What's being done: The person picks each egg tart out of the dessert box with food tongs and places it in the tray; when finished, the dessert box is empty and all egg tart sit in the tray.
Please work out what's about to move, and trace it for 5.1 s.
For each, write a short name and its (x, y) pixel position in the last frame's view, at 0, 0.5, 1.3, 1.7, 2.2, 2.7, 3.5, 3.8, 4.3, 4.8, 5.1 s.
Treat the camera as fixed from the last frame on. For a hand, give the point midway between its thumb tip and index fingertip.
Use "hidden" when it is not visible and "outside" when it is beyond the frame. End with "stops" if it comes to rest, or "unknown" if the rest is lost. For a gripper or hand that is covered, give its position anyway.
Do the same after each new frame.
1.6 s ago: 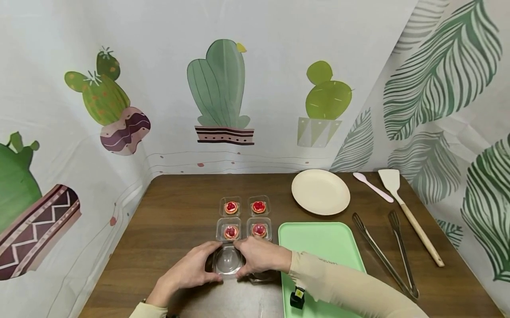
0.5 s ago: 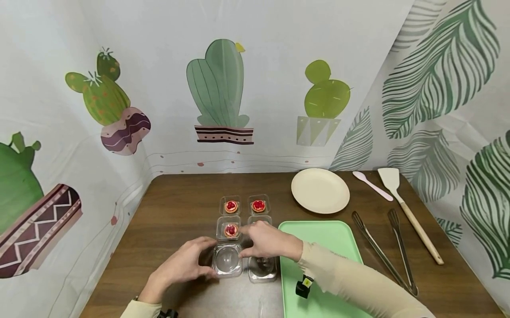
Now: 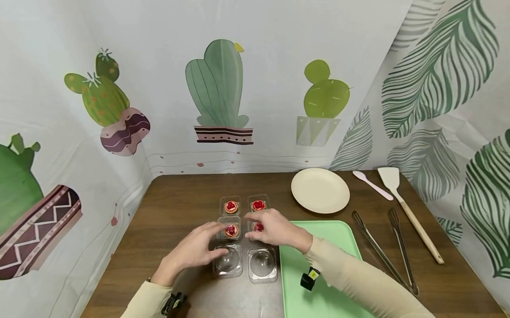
left hand: (229, 240) (239, 231) (251, 228) stops
right hand: (246, 227) (255, 220) (268, 217) stops

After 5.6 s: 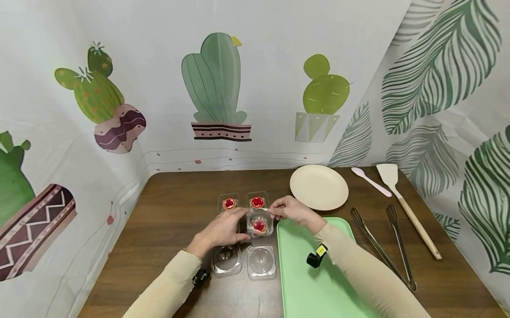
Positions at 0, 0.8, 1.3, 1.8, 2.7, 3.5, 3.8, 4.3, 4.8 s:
clear plastic dome lid: (260, 221) (261, 213) (260, 210) (261, 210) (262, 214) (261, 215) (262, 215) (263, 218) (262, 232)
right hand: (271, 213) (274, 210) (274, 215) (276, 221) (277, 225) (277, 227) (276, 212) (271, 215) (271, 232)

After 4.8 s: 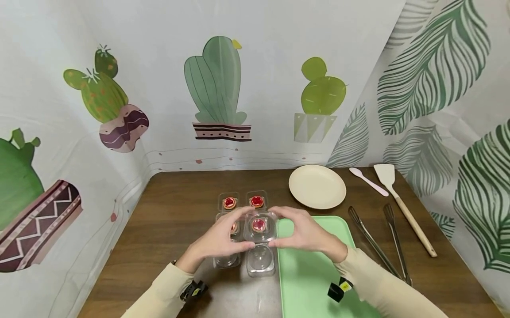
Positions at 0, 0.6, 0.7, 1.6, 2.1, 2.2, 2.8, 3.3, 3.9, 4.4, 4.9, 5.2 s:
clear plastic dome lid: (261, 227) (262, 265) (262, 275) (265, 301) (265, 302) (265, 302) (265, 296) stops
left hand: (256, 227) (257, 267) (258, 276) (259, 303) (261, 304) (260, 303) (258, 296) (254, 297) (243, 264) (228, 237) (222, 227) (222, 224)
right hand: (269, 228) (271, 267) (272, 276) (273, 302) (275, 302) (274, 301) (272, 296) (277, 294) (269, 257) (260, 229) (250, 218) (245, 213)

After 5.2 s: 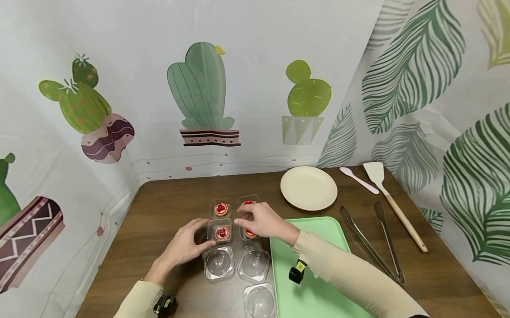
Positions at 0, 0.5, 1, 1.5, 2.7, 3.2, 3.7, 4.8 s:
right hand: (236, 219) (229, 217) (228, 220) (229, 223) (231, 221) (229, 219) (226, 218) (219, 217)

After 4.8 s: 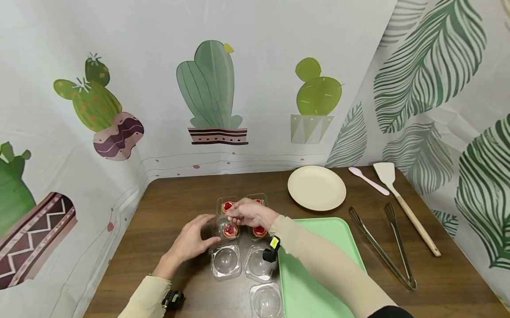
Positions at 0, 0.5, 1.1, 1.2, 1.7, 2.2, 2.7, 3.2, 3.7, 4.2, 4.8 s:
clear plastic dome lid: (226, 224) (225, 218) (229, 208) (229, 207) (230, 208) (229, 215) (229, 220) (228, 221) (229, 221) (228, 223) (223, 243)
left hand: (218, 228) (216, 225) (220, 225) (220, 226) (221, 225) (221, 224) (223, 222) (224, 222) (224, 222) (222, 223) (217, 246)
right hand: (227, 216) (230, 207) (240, 196) (242, 196) (242, 206) (242, 222) (241, 230) (239, 231) (238, 216) (234, 222) (231, 241)

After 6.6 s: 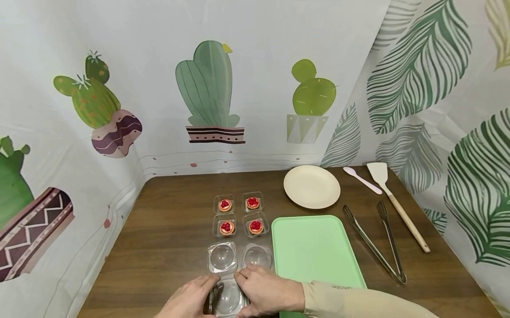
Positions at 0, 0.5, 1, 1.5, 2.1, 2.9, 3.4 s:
left hand: (223, 299) (224, 296) (215, 288) (211, 241) (214, 215) (219, 202) (224, 201)
right hand: (237, 296) (238, 295) (244, 285) (289, 246) (328, 236) (368, 239) (382, 241)

